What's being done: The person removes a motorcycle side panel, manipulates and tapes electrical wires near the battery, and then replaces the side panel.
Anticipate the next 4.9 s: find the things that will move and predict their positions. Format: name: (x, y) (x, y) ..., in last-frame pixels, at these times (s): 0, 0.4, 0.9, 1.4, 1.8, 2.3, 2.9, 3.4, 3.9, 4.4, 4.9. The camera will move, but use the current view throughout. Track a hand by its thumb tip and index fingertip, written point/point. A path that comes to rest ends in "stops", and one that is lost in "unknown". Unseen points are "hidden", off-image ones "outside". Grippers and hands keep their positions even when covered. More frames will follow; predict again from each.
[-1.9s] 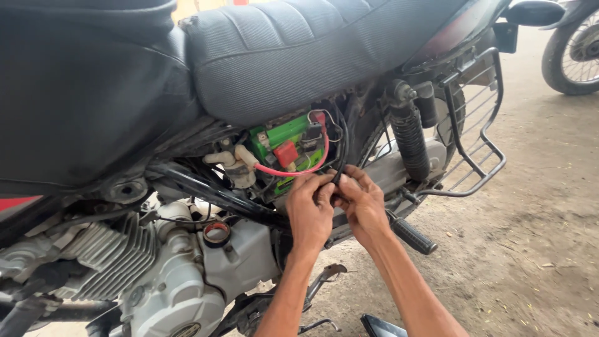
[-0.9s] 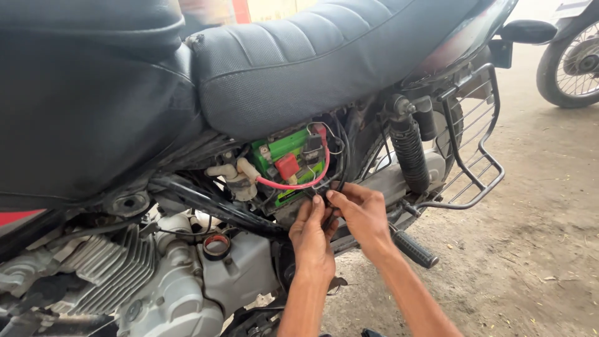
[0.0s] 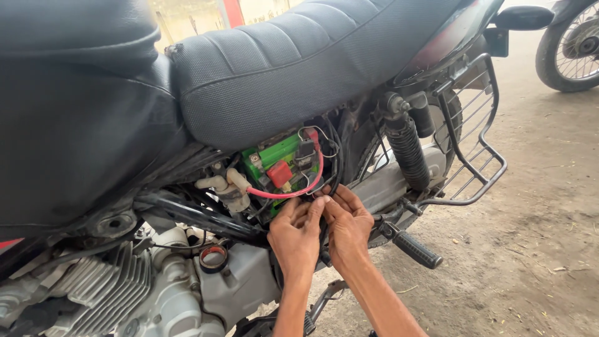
left hand: (323, 198)/(313, 194) (318, 191)/(311, 188) (313, 196)/(305, 187) (314, 197)/(305, 188) (309, 200)/(307, 190) (304, 194)/(300, 191) (298, 197)/(291, 193) (300, 196)/(294, 195) (301, 197)/(298, 198) (305, 200)/(298, 196) (305, 195)/(300, 189)
right hand: (328, 198)/(333, 186) (327, 198)/(333, 189) (323, 194)/(328, 187) (330, 184)/(334, 178) (326, 186)/(326, 184) (328, 186)/(341, 179) (335, 179)/(331, 161) (329, 165)/(355, 149) (325, 164)/(355, 147) (325, 195)/(336, 174) (319, 192)/(325, 168)

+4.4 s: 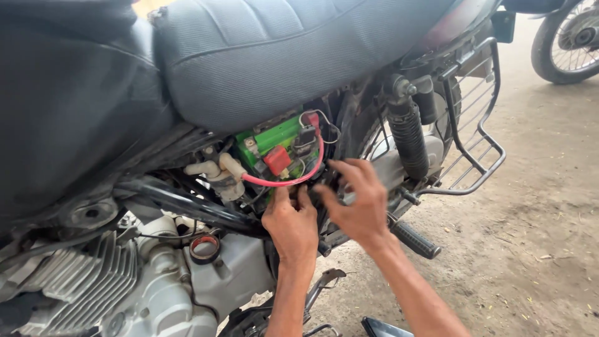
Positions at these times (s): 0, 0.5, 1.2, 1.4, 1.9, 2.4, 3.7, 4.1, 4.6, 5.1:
black electrical wire bundle: (316, 176) (320, 177) (319, 180) (319, 179) (318, 182) (317, 183) (314, 186) (329, 170) stops
left hand: (303, 187)/(295, 183) (303, 182)/(297, 175) (303, 185)/(299, 175) (303, 184)/(298, 175) (304, 186)/(299, 182) (302, 185)/(297, 182) (298, 182)/(295, 180) (296, 164)/(293, 158) (292, 155)/(290, 164) (296, 158)/(298, 156)
right hand: (324, 182)/(337, 161) (318, 180)/(325, 154) (318, 177)/(322, 156) (317, 178)/(323, 158) (318, 177)/(317, 155) (317, 179)/(321, 153) (322, 186)/(326, 162) (342, 253)/(347, 235) (336, 273)/(335, 265) (333, 272)/(332, 264)

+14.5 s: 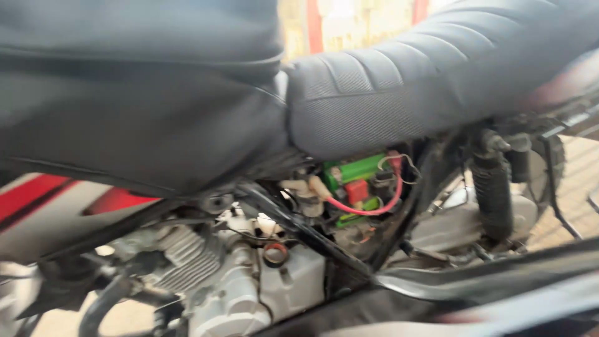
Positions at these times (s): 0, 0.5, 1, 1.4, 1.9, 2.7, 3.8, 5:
black side panel with red and silver stripes: hidden (383, 221) (361, 215) (366, 208) (359, 197) (353, 196) (359, 190) (338, 174)
small key on a ring: hidden hidden (382, 278) (382, 278) (382, 278) (382, 278) (388, 266) hidden

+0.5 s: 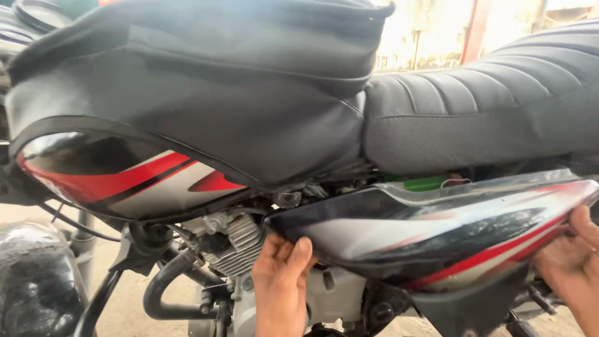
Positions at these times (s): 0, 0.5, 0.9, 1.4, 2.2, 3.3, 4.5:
black side panel with red and silver stripes: (440, 239) (416, 229) (422, 223) (417, 211) (411, 209) (420, 203) (404, 184)
left hand: (304, 243)/(296, 232) (292, 235)/(280, 212) (292, 223)/(285, 213) (289, 211)/(278, 198) (294, 207)/(284, 190) (313, 202)/(292, 173) (303, 164)/(289, 155)
right hand: (576, 205)/(544, 194) (578, 206)/(556, 197) (564, 198)/(537, 200) (556, 180)/(529, 188) (558, 166)/(547, 183) (440, 270)/(425, 276) (398, 313)/(396, 301)

